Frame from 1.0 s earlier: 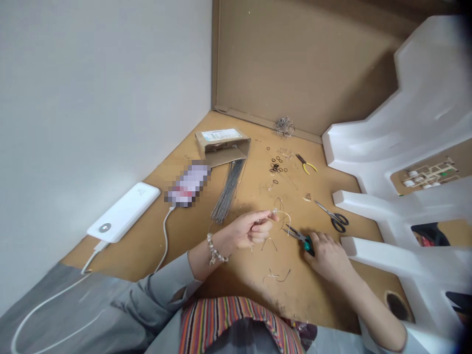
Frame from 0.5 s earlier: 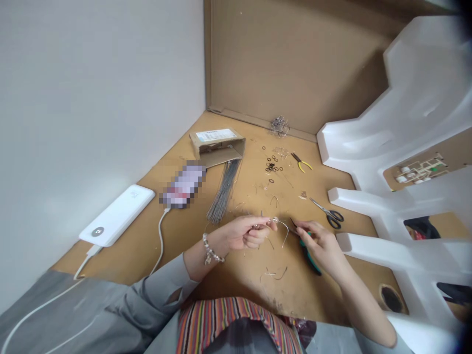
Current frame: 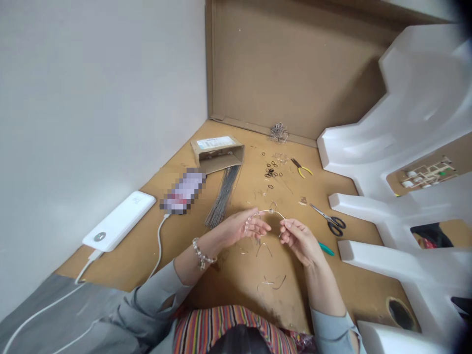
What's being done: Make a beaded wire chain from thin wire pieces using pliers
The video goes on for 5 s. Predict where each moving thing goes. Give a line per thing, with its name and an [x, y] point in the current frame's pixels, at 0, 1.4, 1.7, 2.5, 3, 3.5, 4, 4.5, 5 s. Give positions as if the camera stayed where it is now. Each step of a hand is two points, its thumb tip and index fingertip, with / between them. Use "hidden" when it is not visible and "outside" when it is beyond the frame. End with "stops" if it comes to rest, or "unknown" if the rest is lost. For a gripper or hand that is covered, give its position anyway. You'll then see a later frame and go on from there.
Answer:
left hand: [258, 209]/[267, 217] [259, 217]/[258, 216] [261, 220]/[259, 218] [264, 228]/[261, 230] [263, 225]/[259, 224] [260, 222]/[260, 223] stops

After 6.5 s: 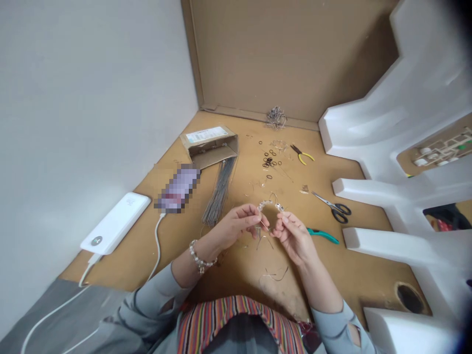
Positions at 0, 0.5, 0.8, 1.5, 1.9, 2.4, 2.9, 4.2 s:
beaded wire loop: [270, 213] [274, 213] [272, 213] [272, 217] [269, 217] [269, 217] [274, 214] [254, 212]
left hand: [262, 219]/[258, 221] [265, 220]/[262, 218] [261, 227]/[267, 223] [267, 232]/[267, 238] [263, 229]/[262, 237] [263, 229]/[263, 235] [263, 217]/[258, 204] [252, 207]/[256, 212]
right hand: [284, 218]/[279, 216] [287, 218]/[282, 215] [285, 219]/[282, 214] [287, 218]/[282, 217] [284, 219]/[278, 218] [285, 219]/[279, 217] [289, 216]/[284, 214] [309, 253]/[317, 229]

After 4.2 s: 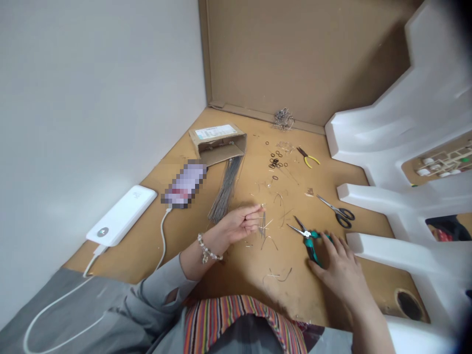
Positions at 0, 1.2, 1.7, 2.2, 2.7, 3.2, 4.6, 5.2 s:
green-handled pliers: [309, 238] [280, 245] [279, 245] [281, 243] [283, 244] stops
left hand: [261, 207]/[265, 212] [256, 197]/[253, 202] [256, 198]/[253, 203] [255, 197]/[257, 202] stops
right hand: [313, 255]/[322, 233] [283, 261]/[278, 254] [285, 262]/[275, 250] [287, 261]/[276, 244] [290, 260]/[277, 246] [291, 262]/[278, 250] [293, 262]/[280, 243] [293, 258]/[281, 240]

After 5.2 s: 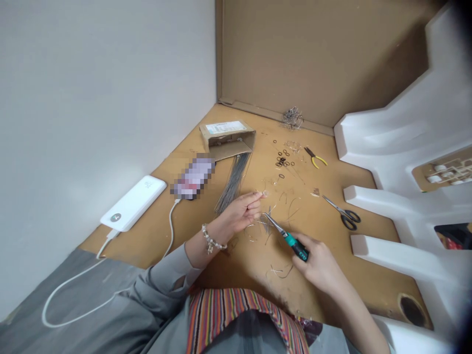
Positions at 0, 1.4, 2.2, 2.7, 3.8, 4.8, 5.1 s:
green-handled pliers: [291, 240] [325, 226] stops
beaded wire loop: [265, 204] [270, 201] [271, 202] [292, 219] [288, 219] [293, 229] [291, 217]
left hand: [262, 194]/[266, 198] [263, 195]/[266, 198] [265, 197]/[269, 201] [275, 206]/[280, 212] [269, 203]/[272, 211] [278, 211]/[279, 221] [269, 201]/[273, 208]
right hand: [297, 254]/[286, 236] [290, 224]/[286, 220] [269, 215]/[266, 215] [290, 207]/[285, 210] [289, 211]/[285, 217] [292, 212]/[286, 219] [292, 208]/[281, 210]

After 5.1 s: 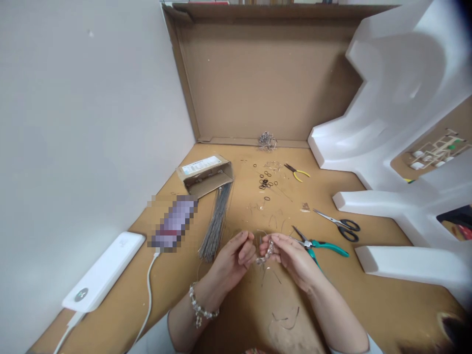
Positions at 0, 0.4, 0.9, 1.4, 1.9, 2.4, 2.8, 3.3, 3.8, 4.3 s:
beaded wire loop: [264, 251] [264, 252] [261, 253] [261, 251] [260, 252] [283, 250] [282, 252] [271, 263] stops
short thin wire piece: hidden hidden hidden hidden hidden hidden [258, 240] [254, 231] [263, 243] [278, 232]
left hand: [249, 232]/[254, 240] [252, 235]/[258, 240] [252, 235]/[258, 242] [257, 235]/[259, 239] [255, 236]/[256, 237] [245, 252]/[250, 254] [250, 247]/[254, 247] [252, 236]/[252, 237] [265, 243]/[262, 244] [216, 221]/[214, 220]
right hand: [274, 236]/[264, 239] [272, 237]/[265, 239] [271, 236]/[263, 234] [275, 235]/[270, 230] [273, 236]/[270, 232] [287, 231]/[288, 230] [286, 235]/[287, 235] [272, 241]/[271, 235] [260, 252]/[264, 250] [276, 238]/[278, 236]

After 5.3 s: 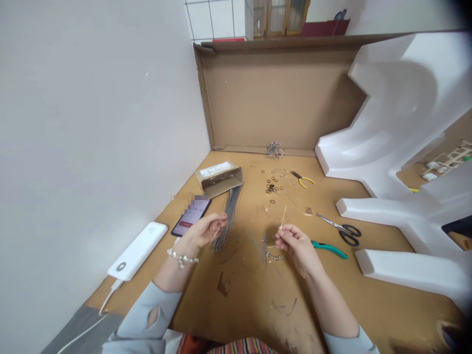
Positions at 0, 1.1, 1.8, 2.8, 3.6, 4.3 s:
short thin wire piece: [283, 217] [265, 235] [265, 234] [279, 235] [274, 235] [274, 235]
long straight wire: [226, 215] [264, 189] [261, 186] [230, 199] [232, 210] [248, 212]
left hand: [227, 217]/[223, 221] [269, 220]/[267, 215] [266, 217]/[263, 216] [260, 222]/[259, 228] [257, 217]/[256, 224] [249, 214]/[252, 218]
right hand: [279, 230]/[280, 230] [265, 243]/[265, 244] [264, 242]/[264, 244] [287, 239]/[283, 243] [295, 238]/[296, 224] [314, 262]/[319, 240]

